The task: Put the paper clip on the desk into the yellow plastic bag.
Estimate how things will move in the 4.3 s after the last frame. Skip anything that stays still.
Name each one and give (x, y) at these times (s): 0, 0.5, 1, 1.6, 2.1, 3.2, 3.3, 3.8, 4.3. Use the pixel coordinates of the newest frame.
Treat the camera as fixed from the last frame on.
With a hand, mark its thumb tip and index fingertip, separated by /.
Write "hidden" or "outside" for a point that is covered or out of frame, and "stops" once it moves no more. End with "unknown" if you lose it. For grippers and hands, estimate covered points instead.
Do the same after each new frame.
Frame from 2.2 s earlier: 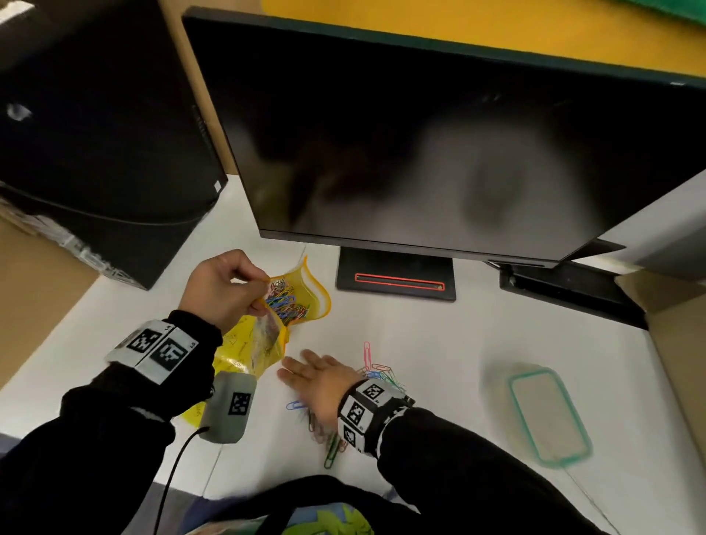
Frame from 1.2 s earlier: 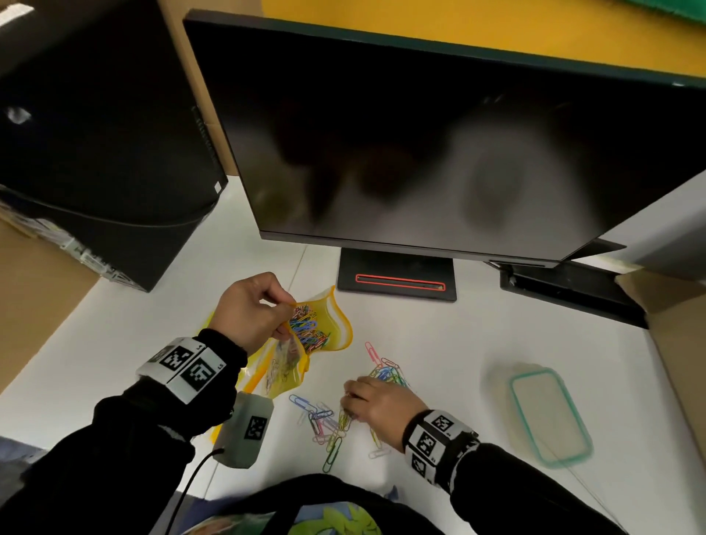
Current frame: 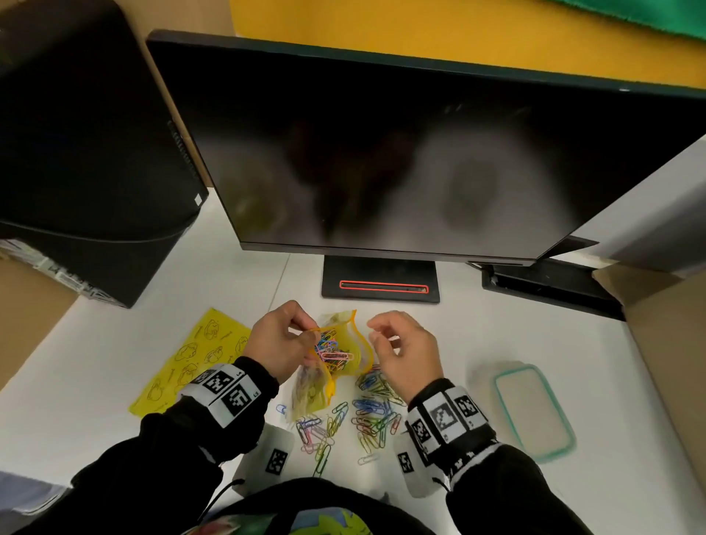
yellow plastic zip bag: (330, 360) (336, 364) (331, 363) (327, 364) (298, 350) (314, 352) (315, 351) (322, 352) (329, 368)
bunch of colored paper clips: (353, 419) (353, 417) (358, 417) (346, 427) (362, 403) (370, 409) (369, 407) (373, 405) (375, 411)
left hand: (313, 332)/(310, 334) (320, 335)/(319, 336) (316, 334)/(313, 336) (320, 330)/(315, 331) (284, 319)/(277, 320) (301, 320)/(297, 321) (303, 321)/(298, 321) (310, 323)/(305, 323) (327, 328)/(323, 329)
right hand: (374, 335)/(367, 324) (389, 401)/(371, 385) (395, 396)/(384, 394) (357, 346)/(334, 330) (305, 487)/(279, 453) (357, 438)/(338, 382) (363, 423)/(341, 386) (370, 386)/(361, 383) (346, 348)/(338, 339)

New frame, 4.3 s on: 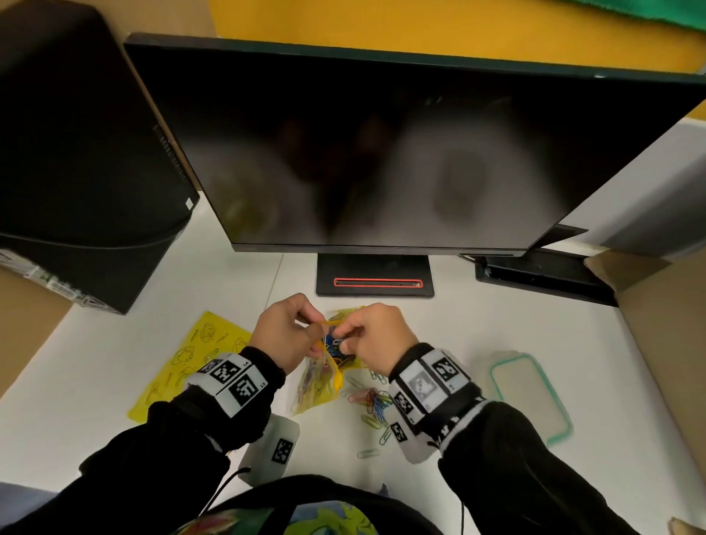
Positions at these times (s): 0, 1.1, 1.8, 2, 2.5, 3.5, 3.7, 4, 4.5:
yellow plastic zip bag: (325, 364) (332, 357) (316, 357) (311, 350) (311, 354) (312, 356) (307, 361) (314, 356) (315, 360)
bunch of colored paper clips: (373, 405) (365, 398) (361, 398) (361, 398) (353, 400) (344, 406) (344, 406) (344, 406) (377, 425)
left hand: (322, 325)/(318, 326) (315, 329)/(312, 330) (296, 334)/(323, 317) (284, 333)/(310, 314) (286, 330)/(314, 318) (292, 338)/(317, 320) (292, 341)/(319, 317) (295, 339)/(318, 317) (298, 341)/(321, 322)
right hand: (341, 344)/(333, 335) (396, 394)/(380, 381) (333, 336)/(328, 322) (358, 315)/(349, 307) (353, 421)/(352, 370) (349, 328)/(353, 324) (318, 326)/(314, 323) (416, 372)/(409, 347) (367, 449)/(383, 405)

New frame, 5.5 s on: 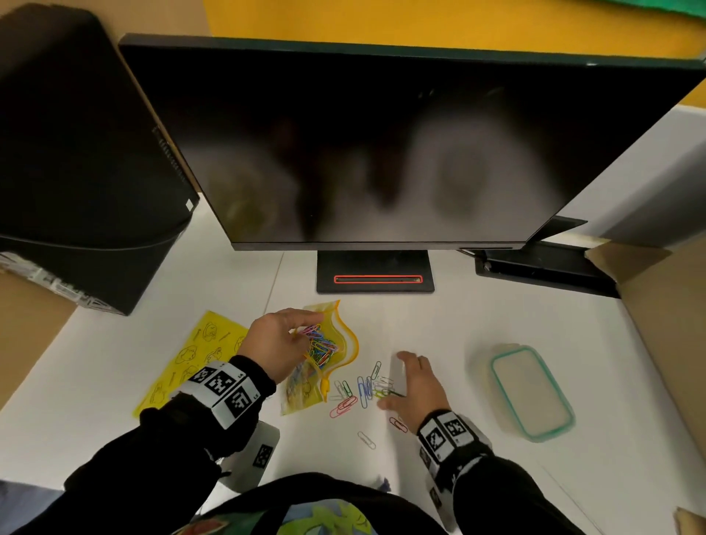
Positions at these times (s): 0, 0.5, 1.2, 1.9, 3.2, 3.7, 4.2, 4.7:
right hand: (379, 403)/(397, 354) (386, 410)/(402, 411) (388, 403)/(401, 377) (387, 378)/(383, 369) (410, 357)/(382, 334) (393, 393)/(397, 383) (392, 376)/(377, 359) (389, 375)/(379, 364)

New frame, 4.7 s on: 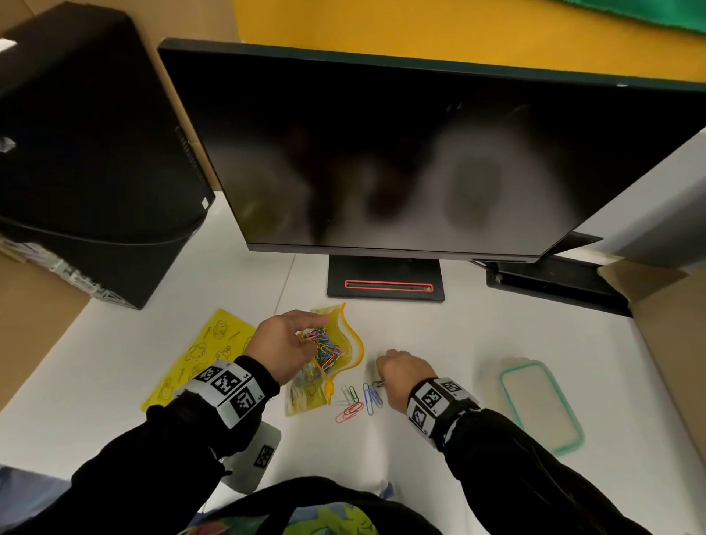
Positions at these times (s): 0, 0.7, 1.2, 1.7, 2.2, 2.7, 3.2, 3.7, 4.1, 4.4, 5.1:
bunch of colored paper clips: (364, 398) (361, 402) (360, 402) (361, 402) (358, 402) (340, 404) (333, 405) stops
left hand: (309, 344)/(328, 321) (311, 343)/(332, 320) (310, 344)/(329, 321) (310, 346)/(329, 321) (310, 341)/(328, 314) (309, 339)/(326, 313) (307, 337)/(324, 310) (304, 340)/(323, 311) (298, 336)/(314, 309) stops
right hand: (397, 383)/(386, 371) (388, 390)/(384, 374) (388, 392)/(381, 374) (373, 345)/(373, 342) (362, 388)/(386, 366) (359, 403)/(355, 394) (376, 401)/(362, 396) (335, 316)/(335, 318) (390, 392)/(390, 385) (392, 402)/(387, 386) (385, 410)/(375, 391)

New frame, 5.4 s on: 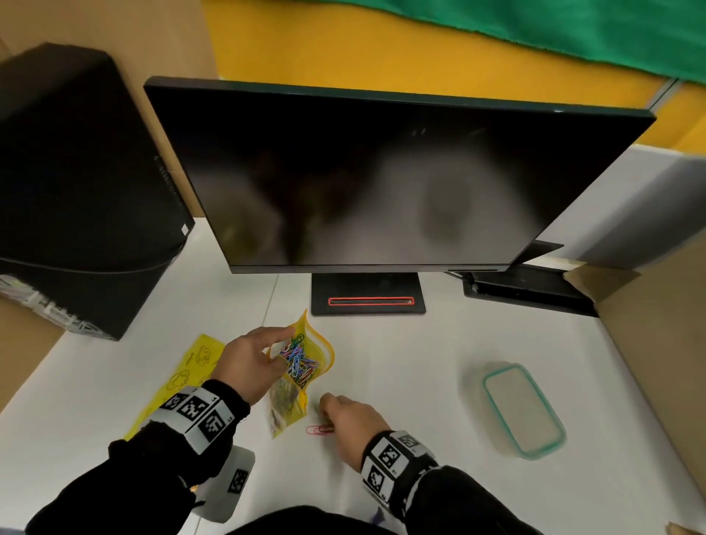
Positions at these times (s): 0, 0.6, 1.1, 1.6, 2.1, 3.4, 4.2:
right hand: (342, 424)/(330, 409) (311, 430)/(331, 400) (325, 443)/(325, 426) (325, 432)/(324, 450) (326, 438)/(328, 455) (355, 413)/(326, 409) (360, 445)/(335, 431)

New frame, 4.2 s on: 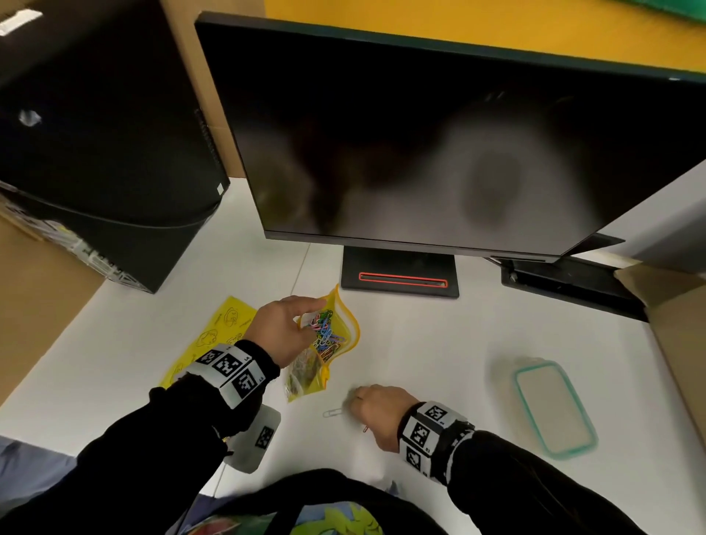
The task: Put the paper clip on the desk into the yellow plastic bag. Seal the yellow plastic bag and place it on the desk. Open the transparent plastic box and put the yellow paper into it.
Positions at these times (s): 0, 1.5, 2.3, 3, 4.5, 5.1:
yellow plastic zip bag: (322, 342) (334, 339) (369, 349) (361, 330) (340, 324) (340, 324)
clear lid with teal rim: (554, 408) (554, 408) (554, 408) (547, 391) (400, 410) (388, 386)
transparent plastic box: (545, 409) (545, 409) (545, 409) (544, 399) (402, 419) (402, 424)
left hand: (309, 330)/(324, 303) (330, 325)/(323, 295) (354, 337)/(357, 334) (329, 337)/(334, 335) (379, 415)/(359, 413) (362, 355)/(357, 366)
right hand: (380, 421)/(356, 405) (353, 322)/(372, 321) (380, 346)/(377, 360) (516, 383)/(563, 366) (413, 401)/(423, 385) (420, 374)/(433, 366)

